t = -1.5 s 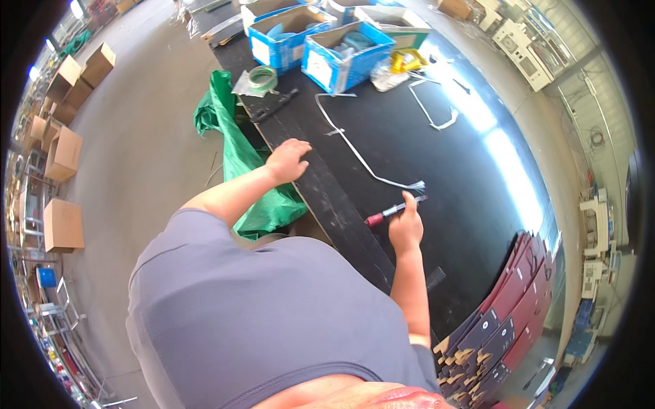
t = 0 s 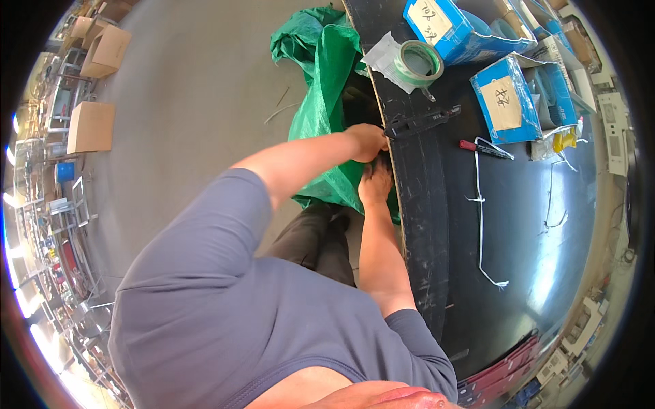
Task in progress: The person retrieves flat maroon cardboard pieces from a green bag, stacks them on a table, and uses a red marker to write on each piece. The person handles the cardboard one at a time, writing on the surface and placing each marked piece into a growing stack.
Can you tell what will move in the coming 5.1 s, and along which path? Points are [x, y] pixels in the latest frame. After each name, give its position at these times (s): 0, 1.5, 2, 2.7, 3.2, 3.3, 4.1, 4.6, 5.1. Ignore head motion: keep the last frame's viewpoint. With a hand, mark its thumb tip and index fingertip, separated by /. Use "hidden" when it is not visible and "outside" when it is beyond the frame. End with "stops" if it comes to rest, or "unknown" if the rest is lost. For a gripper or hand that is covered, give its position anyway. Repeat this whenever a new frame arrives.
bundle of flat maroon cardboard: hidden [332, 182] [322, 195] [359, 309] [375, 383] [374, 398] outside [389, 351] [445, 367]
left hand: [373, 149]/[381, 149] [306, 131]/[310, 136] [299, 143]/[299, 150] [291, 251]/[329, 243] [292, 362]/[334, 367] [277, 400]/[324, 394] outside [350, 348]/[375, 342] [376, 371]/[388, 343]
right hand: [367, 162]/[378, 152] [368, 161]/[354, 159] [371, 173]/[351, 170] [399, 337]/[381, 330] outside/[442, 394] outside/[457, 406] outside outside/[371, 401] outside/[425, 391]

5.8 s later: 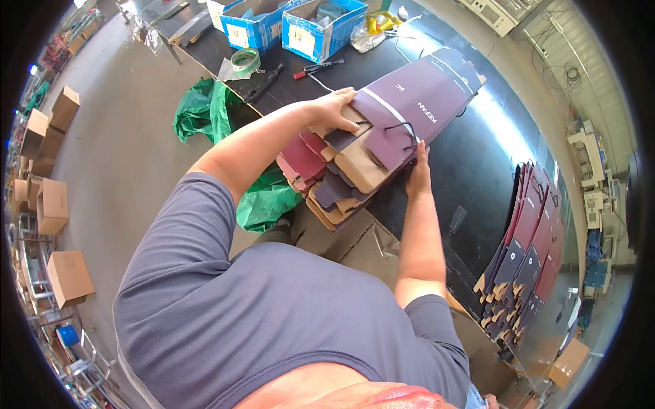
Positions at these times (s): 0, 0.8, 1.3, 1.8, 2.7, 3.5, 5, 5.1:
bundle of flat maroon cardboard: [384, 128] [368, 99] stops
bundle of flat maroon cardboard: hidden hidden hidden hidden [268, 171] [277, 186] [229, 170] [217, 175]
green woven bag: [241, 164] [241, 164] [257, 149] [265, 145] [267, 166] stops
left hand: [356, 130]/[355, 93] [274, 159]/[276, 160] [231, 100]/[231, 101] [230, 100]/[228, 99] [235, 132]/[242, 141] [261, 150]/[258, 154] [208, 173]/[214, 171] [194, 177]/[201, 174]
right hand: [425, 141]/[426, 140] [315, 217]/[311, 220] [278, 196]/[280, 199] [274, 155]/[277, 153] [269, 165]/[269, 158] [272, 167]/[273, 166] [260, 213]/[267, 201] [256, 191]/[262, 190]

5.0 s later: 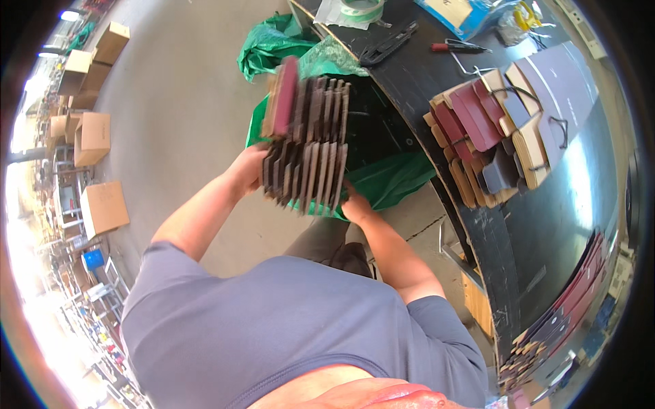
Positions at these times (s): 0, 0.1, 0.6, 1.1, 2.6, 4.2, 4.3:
black utility knife: [389, 45] [389, 45] [389, 45] [389, 45] [380, 35] [553, 258] [553, 258]
bundle of flat maroon cardboard: [305, 138] [290, 147] [426, 237] [565, 363] [554, 198] stops
left hand: [281, 150]/[288, 146] [262, 164]/[273, 158] outside outside [380, 61]/[369, 37] [550, 221]/[549, 210] [550, 221]/[550, 211]
right hand: [336, 196]/[345, 180] [339, 175]/[344, 170] [326, 245]/[245, 239] [591, 297]/[588, 247] [563, 232]/[566, 229] [541, 271]/[544, 267] [542, 270]/[544, 267]

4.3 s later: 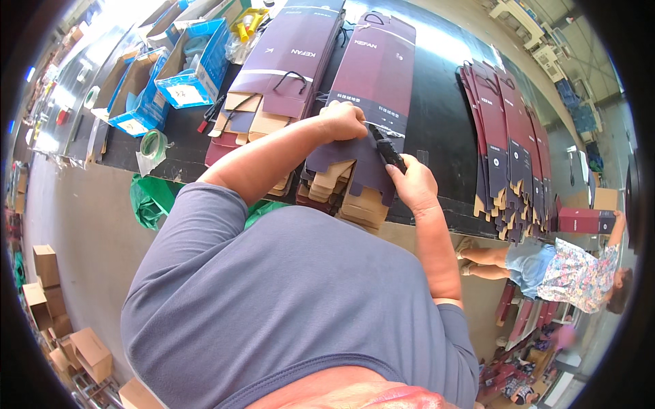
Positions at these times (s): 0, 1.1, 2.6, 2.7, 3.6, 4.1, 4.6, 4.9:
black utility knife: [387, 150] [382, 144] [390, 32] [387, 29] [425, 66] [406, 67] [369, 73] [277, 81]
left hand: [360, 134]/[358, 127] [356, 134]/[357, 128] [380, 39]/[382, 38] [380, 37]/[380, 37] [382, 49]/[369, 31] [272, 158]/[267, 137] [261, 80]/[267, 70] [274, 75]/[280, 74]
right hand: [389, 166]/[397, 160] [388, 165]/[401, 162] [398, 57]/[404, 65] [396, 55]/[403, 62] [427, 85]/[430, 84] [396, 116]/[380, 113] [394, 86]/[395, 88] [322, 91]/[327, 98]

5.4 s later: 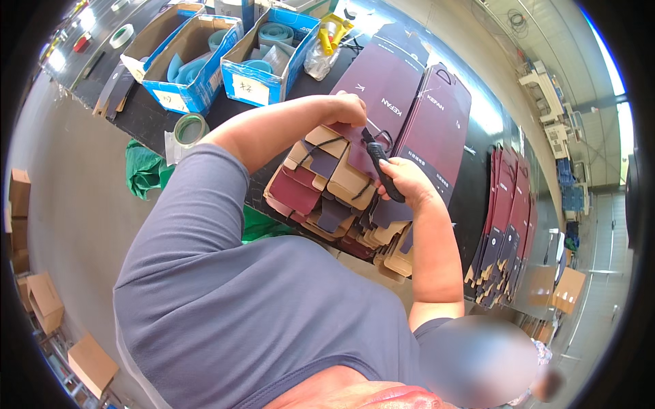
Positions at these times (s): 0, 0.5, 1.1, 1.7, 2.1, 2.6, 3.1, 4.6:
black utility knife: [381, 164] [375, 151] [463, 124] [415, 78] [413, 78] [413, 72] [442, 66] [235, 140]
left hand: [352, 126]/[359, 122] [351, 119]/[356, 117] [371, 97]/[377, 81] [385, 52]/[386, 52] [386, 51]/[387, 52] [393, 52]/[395, 52] [403, 57]/[394, 49] [238, 199]/[235, 188]
right hand: [382, 160]/[380, 172] [374, 162]/[373, 162] [466, 138]/[460, 143] [409, 76]/[407, 82] [408, 75]/[406, 83] [409, 74]/[407, 80] [441, 66]/[437, 69] [258, 126]/[259, 122]

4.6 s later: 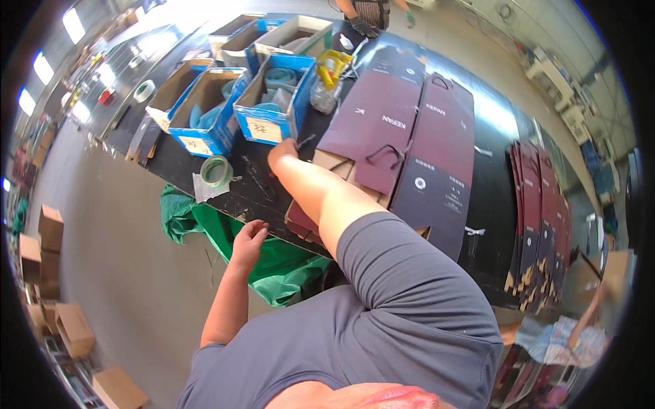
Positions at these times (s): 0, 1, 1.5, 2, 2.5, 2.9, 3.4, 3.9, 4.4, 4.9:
red marker: [301, 144] [483, 200] [476, 196] [477, 202] [475, 201] [520, 229] [513, 268] [508, 264] [507, 262] [518, 256]
flat maroon cardboard piece: hidden [441, 173] [433, 170] [429, 177] [428, 178] [474, 188] [488, 230] [487, 235] [487, 233] [503, 231]
left hand: [264, 230]/[262, 221] [413, 216]/[392, 184] [409, 203]/[388, 185] [404, 212]/[384, 197] [403, 212]/[386, 196] [479, 208]/[469, 182] [472, 265]/[472, 235] [470, 265]/[471, 235] [469, 265]/[470, 236] [482, 260]/[483, 234]
right hand: [279, 164]/[280, 161] [482, 193]/[484, 190] [465, 189]/[468, 185] [459, 196]/[459, 193] [459, 195]/[458, 193] [519, 217]/[517, 213] [511, 258]/[511, 255] [501, 255]/[501, 253] [510, 248]/[512, 243] [520, 250]/[523, 244]

